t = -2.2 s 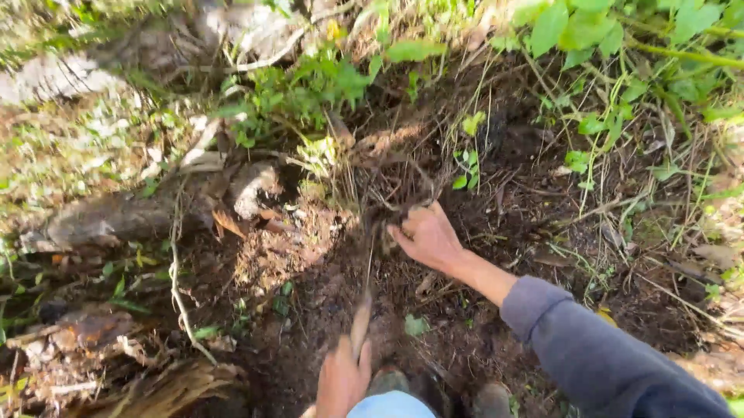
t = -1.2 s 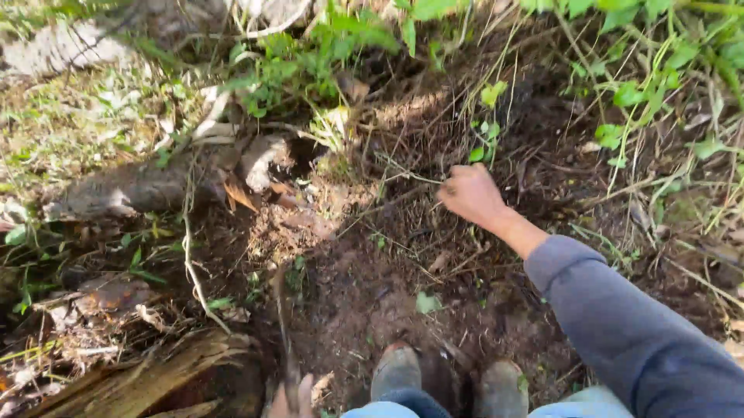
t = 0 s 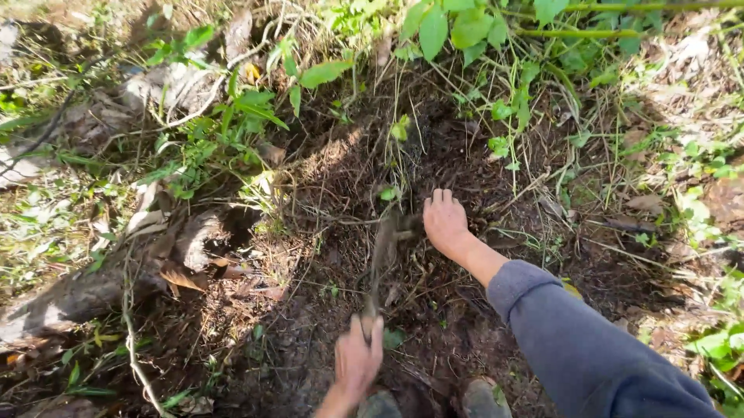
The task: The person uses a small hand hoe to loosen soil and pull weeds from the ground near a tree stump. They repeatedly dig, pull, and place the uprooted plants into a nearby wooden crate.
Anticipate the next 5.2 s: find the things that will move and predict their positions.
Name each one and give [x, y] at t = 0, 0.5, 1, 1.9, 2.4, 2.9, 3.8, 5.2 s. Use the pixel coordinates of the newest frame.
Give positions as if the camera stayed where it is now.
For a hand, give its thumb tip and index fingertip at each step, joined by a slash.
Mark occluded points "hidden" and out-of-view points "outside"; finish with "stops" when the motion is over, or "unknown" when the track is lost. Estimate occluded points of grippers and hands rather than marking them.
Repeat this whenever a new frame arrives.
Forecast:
curved sickle with wooden handle: [375, 284] [398, 151] [373, 246] [385, 205] [384, 236] [366, 104] [365, 218] [359, 272]
tangle of dry roots and weeds: [413, 221] [415, 230] [406, 229] [402, 243] [408, 246] [403, 246] [396, 239] [403, 241]
left hand: [377, 322]/[375, 331] [405, 180]/[387, 189] [368, 286]/[357, 292] [383, 241]/[366, 246] [389, 268]/[374, 276] [380, 122]/[377, 135] [379, 246]/[368, 256] [372, 297]/[375, 303]
right hand: [438, 220]/[433, 206] [438, 229]/[437, 221] [422, 225]/[427, 217] [418, 244]/[421, 236] [427, 246]/[426, 240] [428, 248]/[427, 239] [419, 242]/[419, 237] [437, 235]/[428, 224]

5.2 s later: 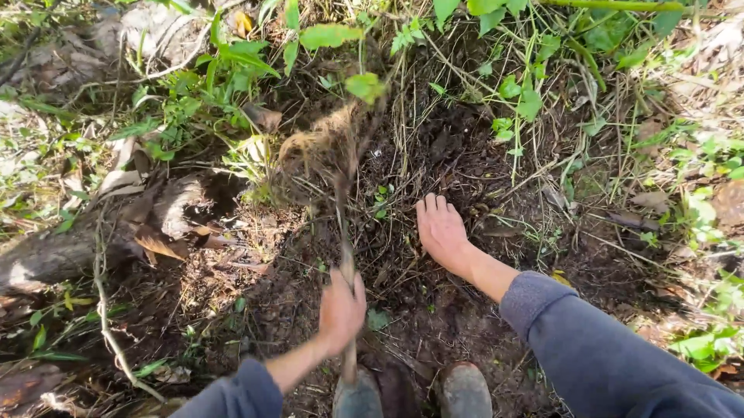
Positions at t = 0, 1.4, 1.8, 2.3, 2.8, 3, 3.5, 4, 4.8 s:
curved sickle with wooden handle: [346, 250] [308, 212] [317, 298] [293, 241] [293, 287] [292, 284] [256, 269] [268, 208] [272, 212]
tangle of dry roots and weeds: [395, 221] [371, 220] [359, 210] [363, 208] [360, 208] [332, 202] [322, 169] [335, 155] [335, 161]
left hand: [358, 277]/[361, 283] [323, 234]/[319, 238] [332, 335]/[329, 343] [316, 266]/[311, 277] [310, 324]/[306, 337] [310, 314]/[314, 322] [273, 294]/[280, 304] [281, 228]/[278, 245] [282, 241]/[269, 254]
right hand: [431, 216]/[423, 204] [417, 231]/[396, 204] [389, 244]/[383, 198] [395, 220]/[407, 202] [395, 219]/[400, 185] [353, 219]/[367, 167] [306, 231]/[288, 165] [337, 173]/[336, 160] [338, 188]/[342, 181]

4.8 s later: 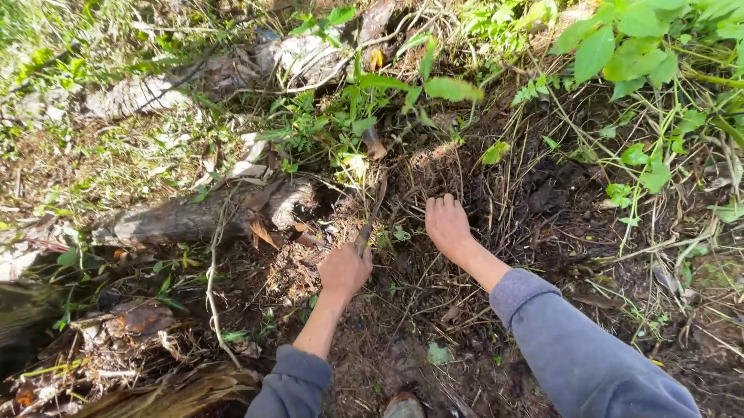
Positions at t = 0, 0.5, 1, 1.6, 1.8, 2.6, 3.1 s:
curved sickle with wooden handle: [369, 225] [358, 358] [375, 327] [396, 329] [398, 330] [385, 329] [396, 328]
tangle of dry roots and weeds: [436, 192] [420, 205] [450, 196] [442, 200] stops
left hand: [372, 253]/[356, 263] [356, 401]/outside [386, 359]/[370, 388] [402, 370]/[394, 386] [403, 375]/[397, 385] [394, 363]/[391, 378] [401, 370]/[395, 380]
right hand: [432, 216]/[436, 211] [433, 236]/[421, 211] [459, 229]/[451, 210] [457, 230]/[451, 215] [459, 232]/[452, 217] stops

